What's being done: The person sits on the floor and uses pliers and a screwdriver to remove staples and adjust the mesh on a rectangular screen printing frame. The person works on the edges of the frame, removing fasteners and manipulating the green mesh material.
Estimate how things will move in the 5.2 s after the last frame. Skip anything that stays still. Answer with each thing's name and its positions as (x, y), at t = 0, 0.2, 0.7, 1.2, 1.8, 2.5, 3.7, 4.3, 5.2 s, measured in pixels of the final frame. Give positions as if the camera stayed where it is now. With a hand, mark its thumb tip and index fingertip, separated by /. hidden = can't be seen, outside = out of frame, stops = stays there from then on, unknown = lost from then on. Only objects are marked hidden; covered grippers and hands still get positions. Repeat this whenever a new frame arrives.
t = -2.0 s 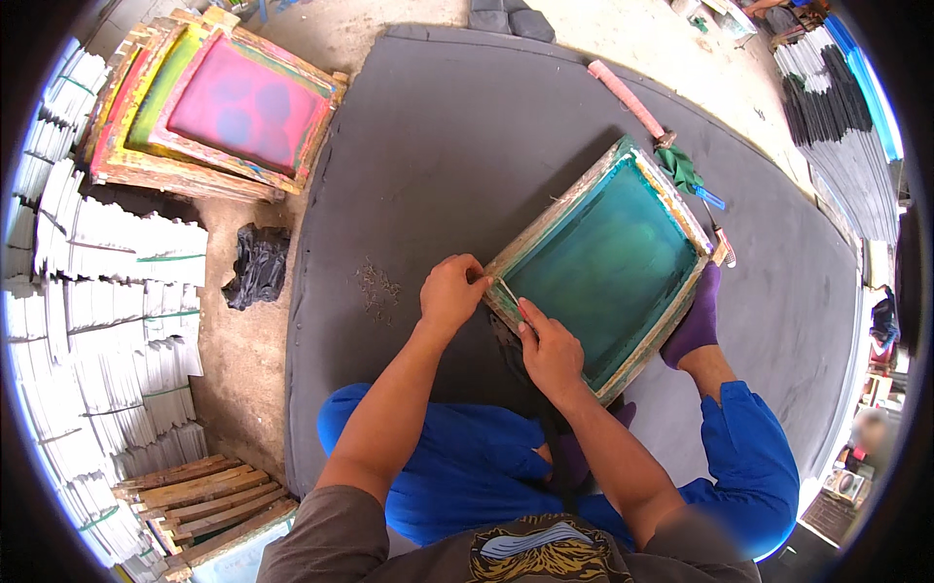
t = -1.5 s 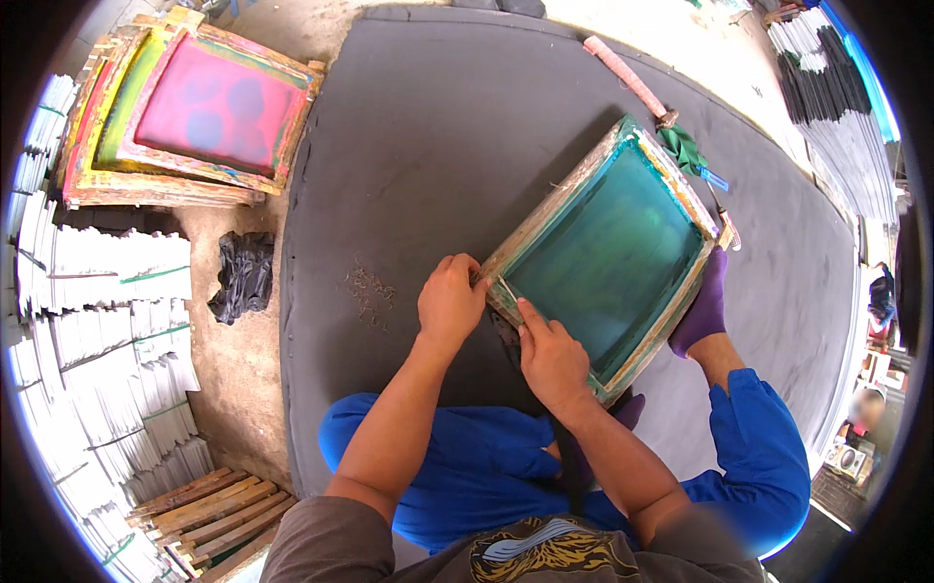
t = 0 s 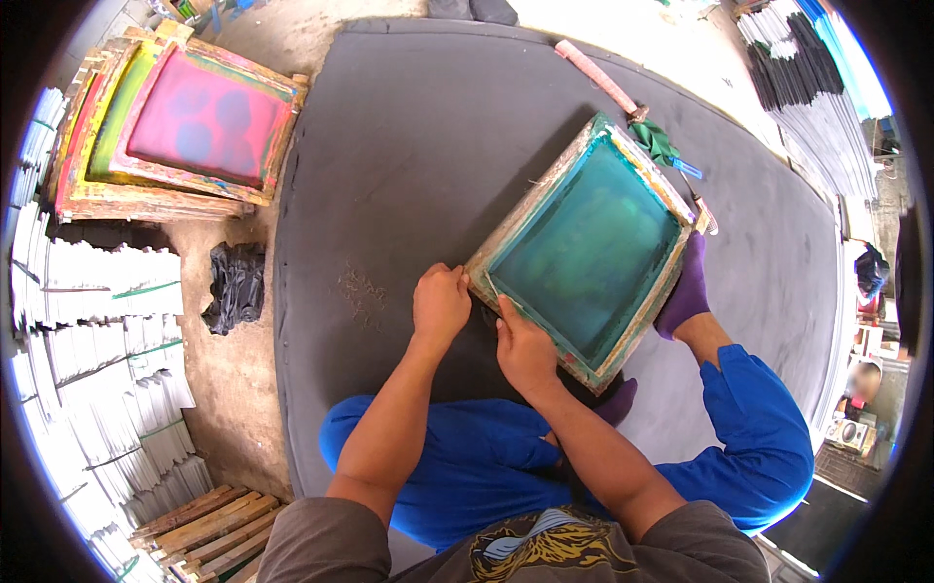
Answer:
right hand: (501, 323)/(504, 297) (502, 322)/(505, 299) (511, 322)/(512, 297) (503, 318)/(506, 294) (491, 317)/(499, 293) (514, 313)/(514, 288) (512, 312)/(514, 282) (514, 307)/(505, 293) (510, 312)/(511, 279)

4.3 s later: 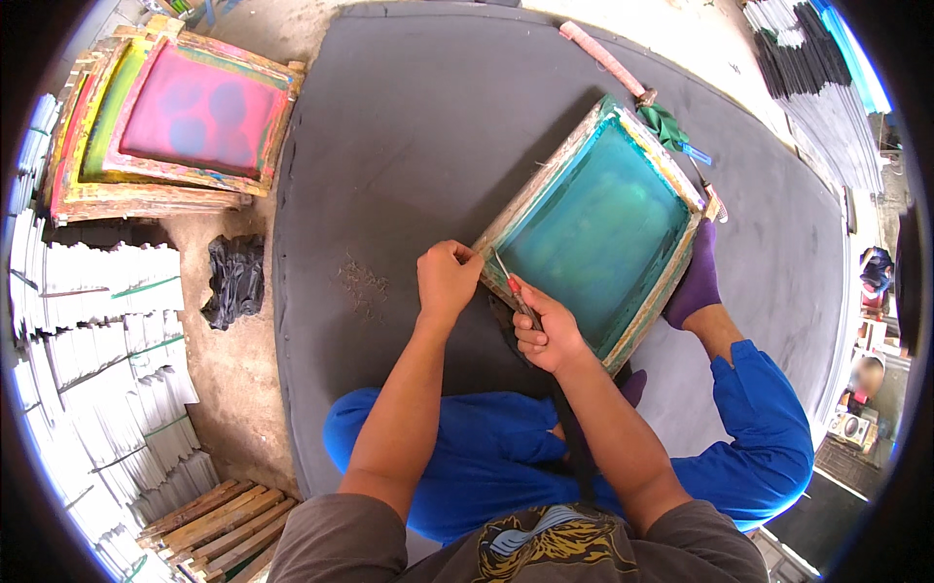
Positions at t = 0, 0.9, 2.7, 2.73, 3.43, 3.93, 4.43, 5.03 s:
right hand: (519, 296)/(510, 282) (516, 301)/(516, 267) (523, 295)/(526, 271) (520, 295)/(524, 269) (523, 296)/(527, 272) (533, 279)/(524, 265) (522, 299)/(522, 275) (516, 295)/(516, 275)

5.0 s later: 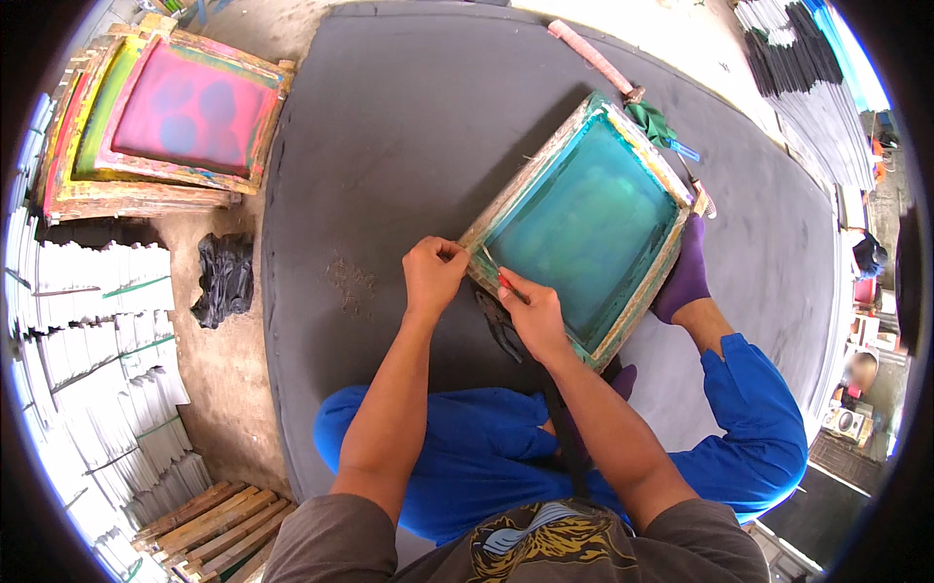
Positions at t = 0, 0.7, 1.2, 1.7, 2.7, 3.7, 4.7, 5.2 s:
screwdriver with red and black handle: (504, 278) (514, 257) (511, 258) (511, 259) (511, 259) (526, 252) (518, 252) (515, 254)
left hand: (459, 251)/(455, 249) (465, 241)/(460, 234) stops
right hand: (503, 291)/(503, 271) (518, 277)/(518, 253) (517, 286)/(518, 261) (511, 282)/(514, 255) (514, 288)/(517, 261) (527, 270)/(529, 243) (525, 279)/(525, 258) (515, 277)/(516, 255)

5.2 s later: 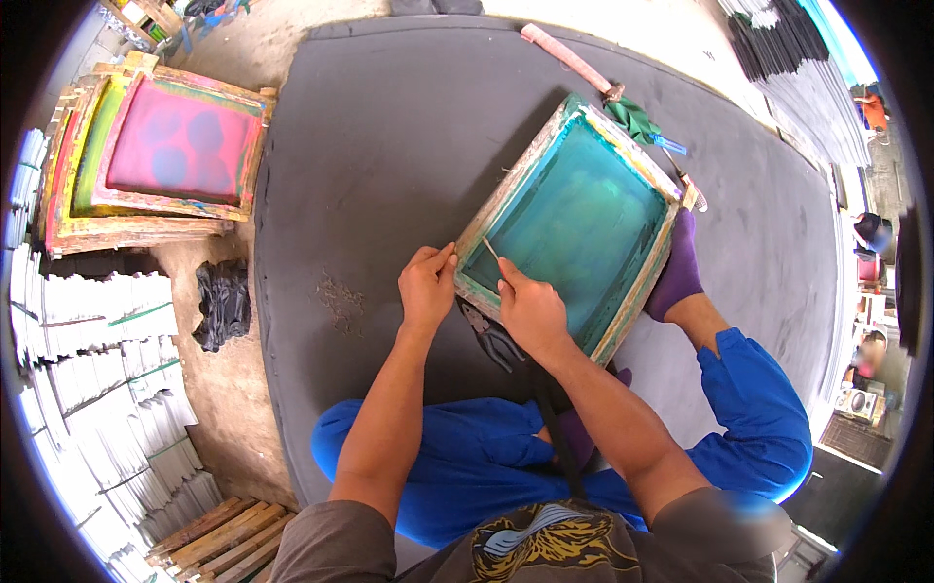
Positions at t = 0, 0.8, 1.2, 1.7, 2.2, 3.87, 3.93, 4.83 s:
screwdriver with red and black handle: (502, 264) (508, 267) (512, 256) (512, 256) (511, 255) (506, 249) (505, 250) (623, 252)
right hand: (503, 287)/(504, 264) (518, 274)/(510, 264) (517, 275)/(515, 254) (517, 276)/(515, 254) (511, 273)/(510, 241) (510, 261)/(508, 241) (510, 259)/(507, 244) (615, 263)/(626, 255)

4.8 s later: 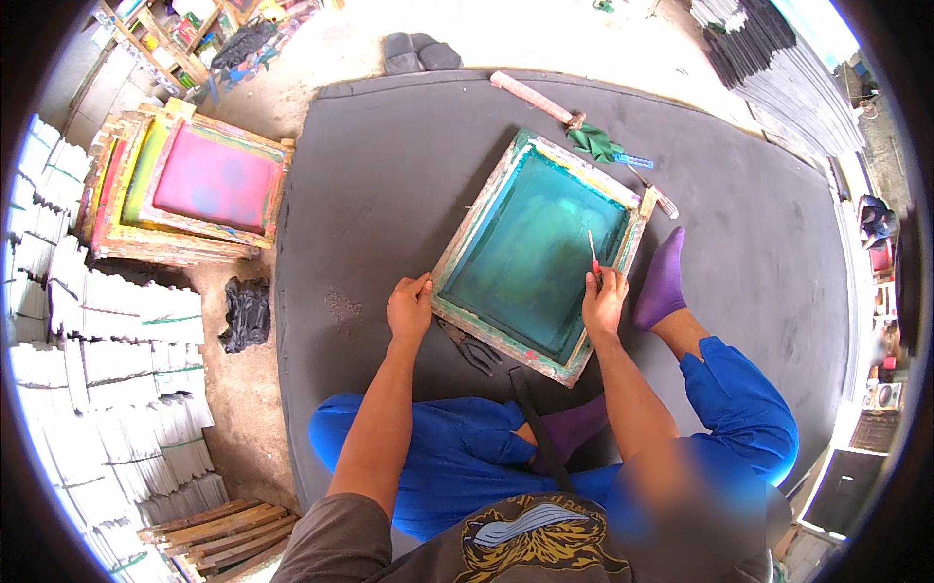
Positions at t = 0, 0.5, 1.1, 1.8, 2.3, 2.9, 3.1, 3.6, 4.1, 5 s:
wooden printing frame with green mesh: (539, 255) (526, 246) stops
screwdriver with red and black handle: (595, 265) (585, 243) (471, 287) stops
left hand: (430, 283)/(427, 275) (423, 299)/(416, 296) (439, 286)/(435, 277) stops
right hand: (589, 277)/(599, 268) (575, 254)/(582, 245) (477, 304)/(470, 282) (479, 305)/(475, 284) (480, 303)/(475, 283) (479, 304)/(474, 285) (479, 306)/(476, 286) (480, 316)/(475, 290) (479, 308)/(472, 288) (482, 303)/(471, 283)

